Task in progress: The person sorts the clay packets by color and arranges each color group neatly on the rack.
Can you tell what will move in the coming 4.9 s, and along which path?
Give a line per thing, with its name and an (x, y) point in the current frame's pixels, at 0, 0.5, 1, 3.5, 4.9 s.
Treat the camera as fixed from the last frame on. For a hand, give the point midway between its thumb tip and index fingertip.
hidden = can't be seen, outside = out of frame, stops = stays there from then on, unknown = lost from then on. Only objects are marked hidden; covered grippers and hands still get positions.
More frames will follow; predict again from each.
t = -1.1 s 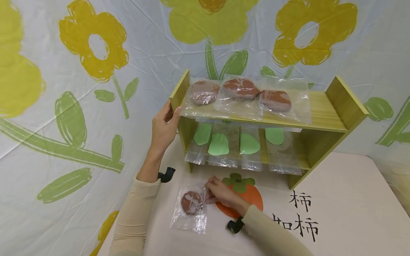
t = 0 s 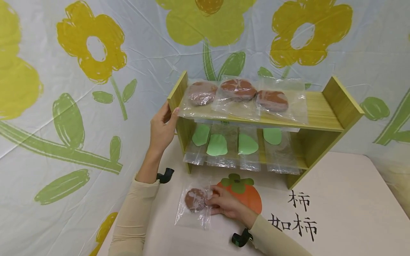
brown clay packet: (195, 201) (203, 205) (216, 209) hidden (308, 100)
right hand: (207, 196) (214, 200) (227, 202) unknown

